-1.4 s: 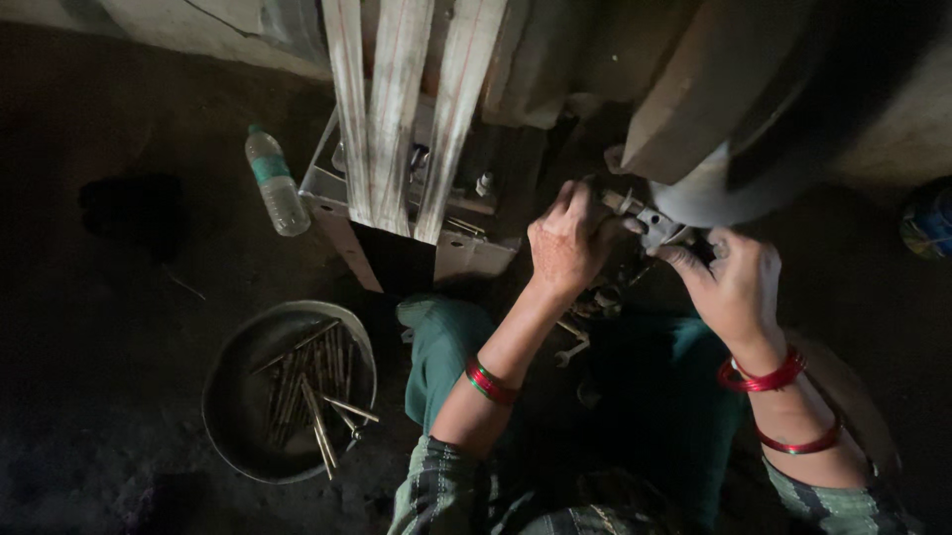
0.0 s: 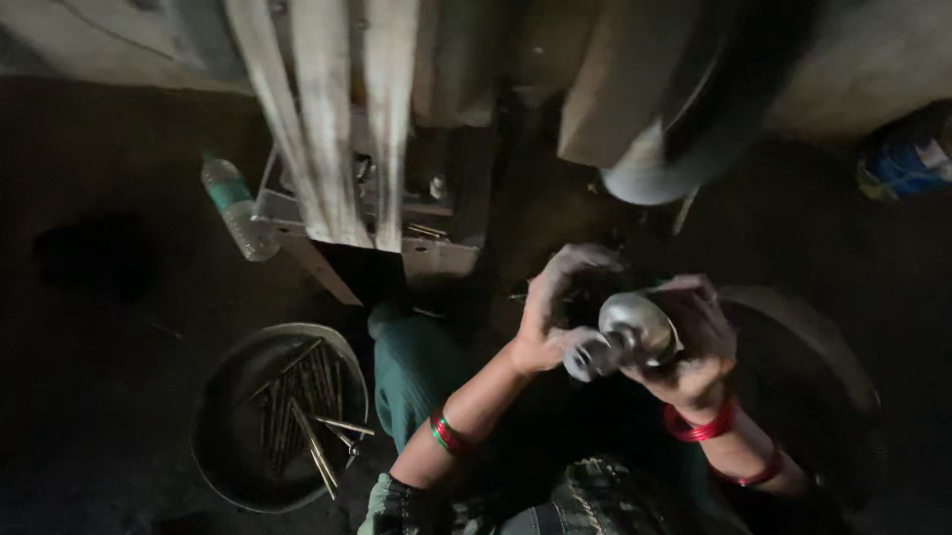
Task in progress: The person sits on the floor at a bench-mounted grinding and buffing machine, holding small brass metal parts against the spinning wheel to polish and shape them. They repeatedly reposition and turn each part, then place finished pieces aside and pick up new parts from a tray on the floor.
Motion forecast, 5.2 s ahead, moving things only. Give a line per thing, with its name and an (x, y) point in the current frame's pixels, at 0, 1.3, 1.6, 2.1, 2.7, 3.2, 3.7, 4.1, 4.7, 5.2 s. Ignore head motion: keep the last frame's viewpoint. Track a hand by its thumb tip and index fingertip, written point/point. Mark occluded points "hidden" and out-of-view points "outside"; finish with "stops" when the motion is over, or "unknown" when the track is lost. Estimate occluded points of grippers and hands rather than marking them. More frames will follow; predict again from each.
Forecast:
brass fitting with flared end: (622, 337) (595, 319) (581, 257) (583, 234) (569, 225) (565, 219) (574, 227) (566, 222) (570, 218) (582, 226)
left hand: (609, 348)/(599, 268) (573, 355)/(538, 310) (568, 285)/(529, 240) (561, 258)/(518, 239) (537, 248)/(512, 197) (540, 248)/(513, 195) (537, 256)/(509, 209) (539, 253)/(514, 182) (552, 243)/(538, 191) (568, 261)/(541, 199)
right hand: (614, 347)/(651, 298) (620, 332)/(644, 302) (609, 275)/(636, 233) (615, 247)/(646, 209) (604, 229)/(631, 207) (593, 226)/(623, 201) (601, 246)/(646, 217) (589, 237)/(629, 212) (588, 238)/(629, 212) (603, 242)/(645, 208)

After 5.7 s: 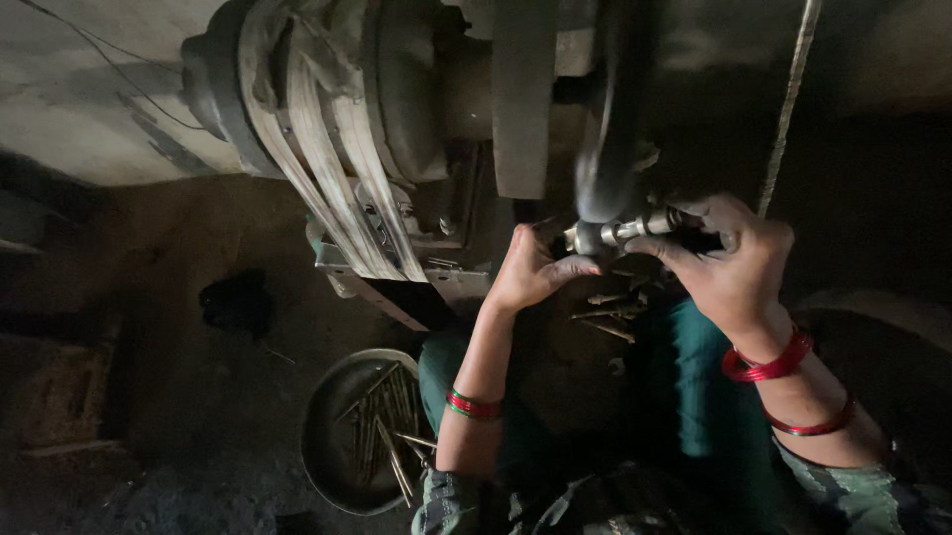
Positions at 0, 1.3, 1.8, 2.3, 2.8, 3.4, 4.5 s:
brass fitting with flared end: (614, 233) (625, 221) (627, 224) (609, 230) (616, 225) (613, 229) (598, 272)
left hand: (602, 266)/(594, 236) (597, 240)/(601, 205) (599, 249)/(600, 210) (587, 264)/(547, 237) (595, 250)/(578, 207) (588, 262)/(573, 200) (593, 284)/(583, 244)
right hand: (631, 240)/(675, 218) (641, 221)/(671, 206) (647, 229)/(678, 213) (631, 247)/(678, 223) (638, 245)/(689, 228) (636, 253)/(685, 231) (622, 294)/(625, 264)

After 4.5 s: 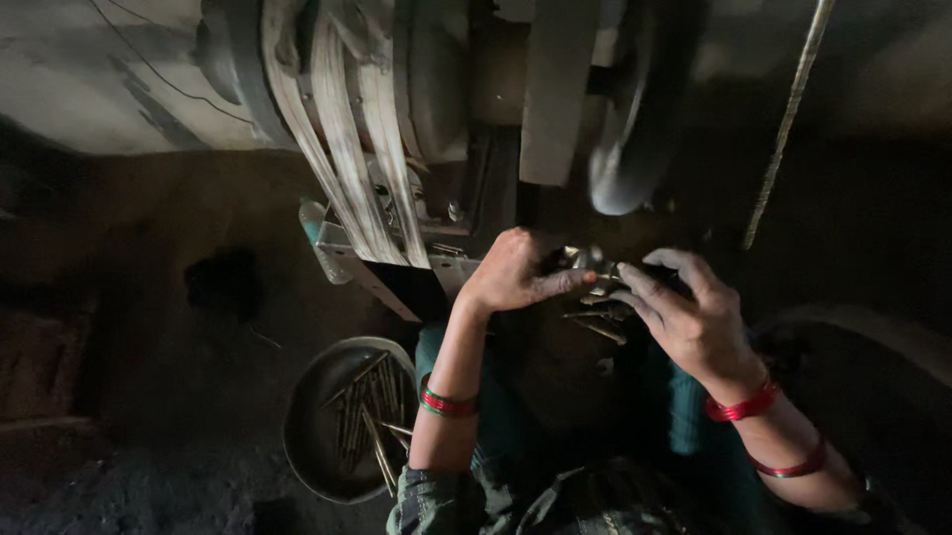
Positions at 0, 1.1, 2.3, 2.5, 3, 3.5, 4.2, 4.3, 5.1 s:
brass fitting with flared end: (598, 272) (606, 246) (615, 243) (610, 236) (597, 234) (596, 246) (593, 241) (592, 241) (595, 250)
left hand: (592, 283)/(585, 244) (588, 281)/(551, 235) (599, 280)/(569, 222) (600, 267)/(576, 228) (578, 272)/(550, 201) (571, 279)/(542, 223) (566, 272)/(550, 222) (567, 266)/(551, 227) (565, 276)/(550, 210)
right hand: (619, 296)/(624, 266) (630, 252)/(659, 228) (654, 241)/(690, 216) (648, 235)/(682, 211) (633, 233)/(667, 214) (637, 253)/(671, 241) (629, 251)/(668, 246) (628, 250)/(666, 244) (635, 255)/(670, 256)

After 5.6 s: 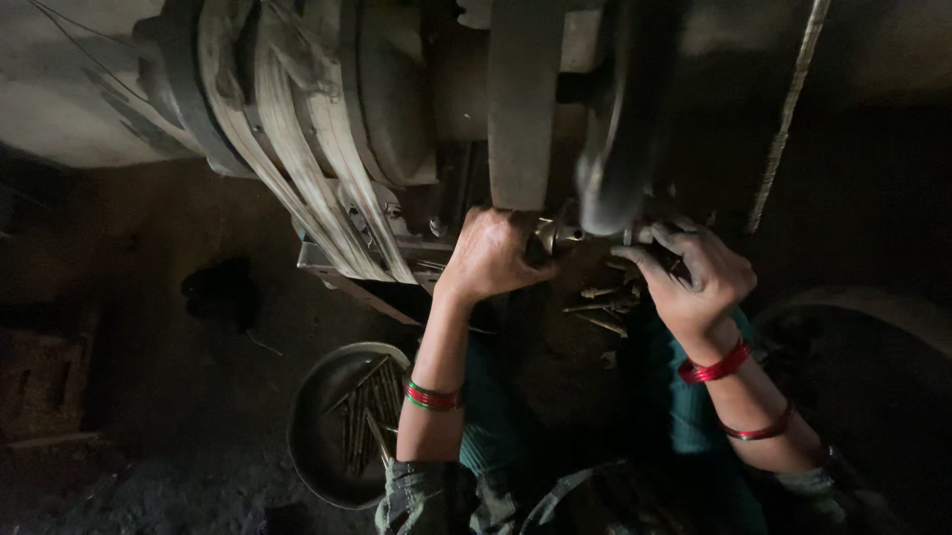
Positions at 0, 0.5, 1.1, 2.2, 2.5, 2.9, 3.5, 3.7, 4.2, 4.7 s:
brass fitting with flared end: (586, 235) (588, 240) (587, 235) (589, 238) (582, 229) (580, 225) (588, 222) (588, 223) (601, 235) (610, 243)
left hand: (555, 268)/(544, 222) (561, 272)/(546, 228) (570, 265)/(530, 241) (564, 274)/(539, 236) (557, 264)/(534, 234) (547, 257)/(536, 223) (561, 246)/(552, 209) (556, 256)/(548, 222) (575, 264)/(562, 220) (588, 271)/(575, 231)
right hand: (624, 243)/(659, 233) (629, 244)/(665, 238) (629, 234)/(659, 225) (628, 242)/(663, 235) (623, 236)/(655, 227) (614, 241)/(652, 228) (624, 234)/(661, 221) (624, 242)/(663, 229) (638, 247)/(684, 227) (651, 256)/(717, 255)

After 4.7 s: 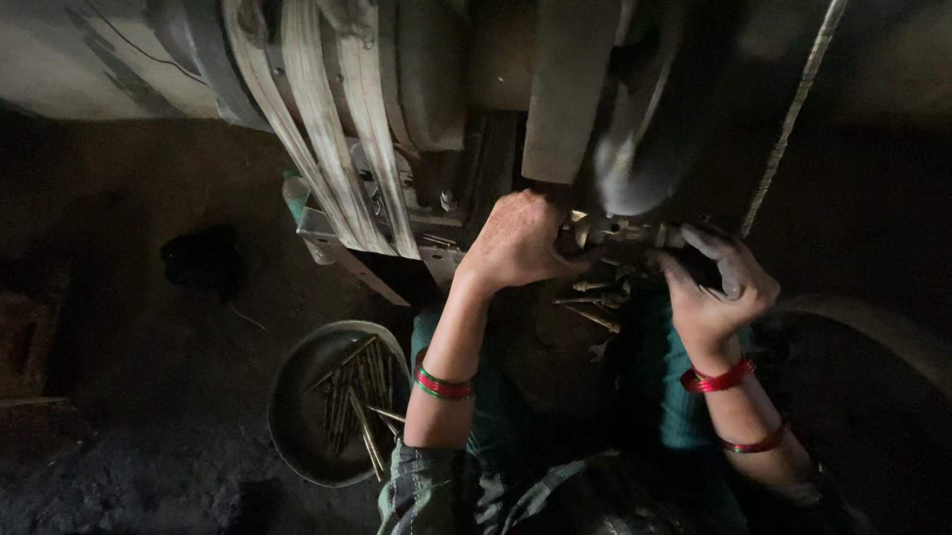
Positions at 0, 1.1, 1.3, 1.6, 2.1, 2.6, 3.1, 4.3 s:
brass fitting with flared end: (617, 232) (612, 232) (603, 228) (598, 232) (598, 234) (594, 221) (603, 225) (609, 232)
left hand: (593, 258)/(583, 217) (584, 260)/(581, 204) (568, 261)/(569, 195) (561, 261)/(555, 193) (566, 260)/(557, 195) (567, 250)/(565, 199) (581, 253)/(565, 199) (579, 264)/(549, 194)
right hand: (655, 247)/(725, 249) (643, 257)/(705, 247) (636, 251)/(690, 240) (637, 247)/(675, 238) (642, 247)/(676, 237) (636, 234)/(669, 220) (643, 237)/(676, 226) (644, 250)/(677, 237)

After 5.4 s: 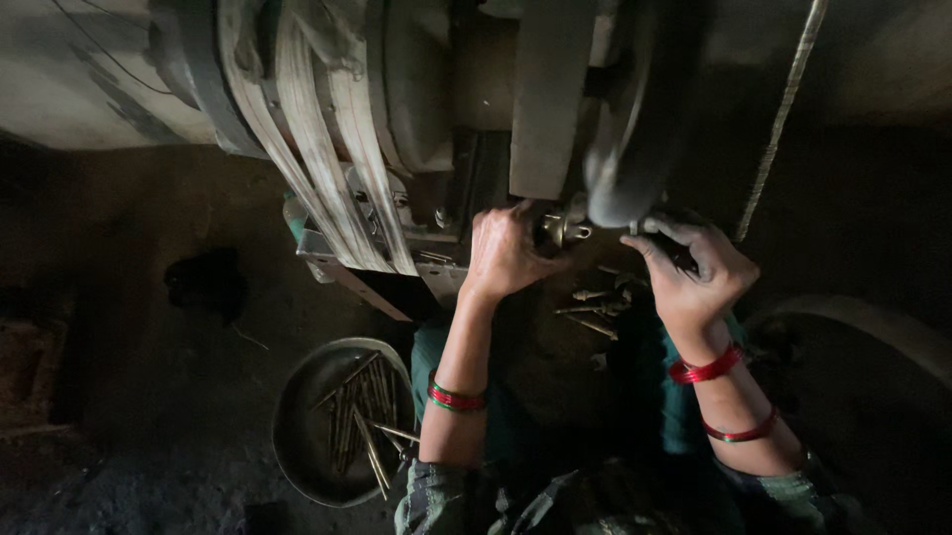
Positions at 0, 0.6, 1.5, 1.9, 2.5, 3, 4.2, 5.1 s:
brass fitting with flared end: (588, 230) (598, 287) (598, 273) (599, 255) (591, 248) (593, 246) (598, 243) (610, 240)
left hand: (576, 255)/(551, 202) (589, 310)/(577, 267) (549, 289)/(547, 246) (575, 285)/(550, 235) (581, 277)/(548, 217) (577, 276)/(548, 222) (560, 278)/(537, 230) (589, 266)/(558, 220)
right hand: (630, 235)/(660, 223) (636, 309)/(636, 281) (614, 286)/(632, 256) (611, 270)/(619, 233) (602, 258)/(606, 227) (598, 261)/(608, 227) (587, 252)/(639, 222) (606, 239)/(653, 210)

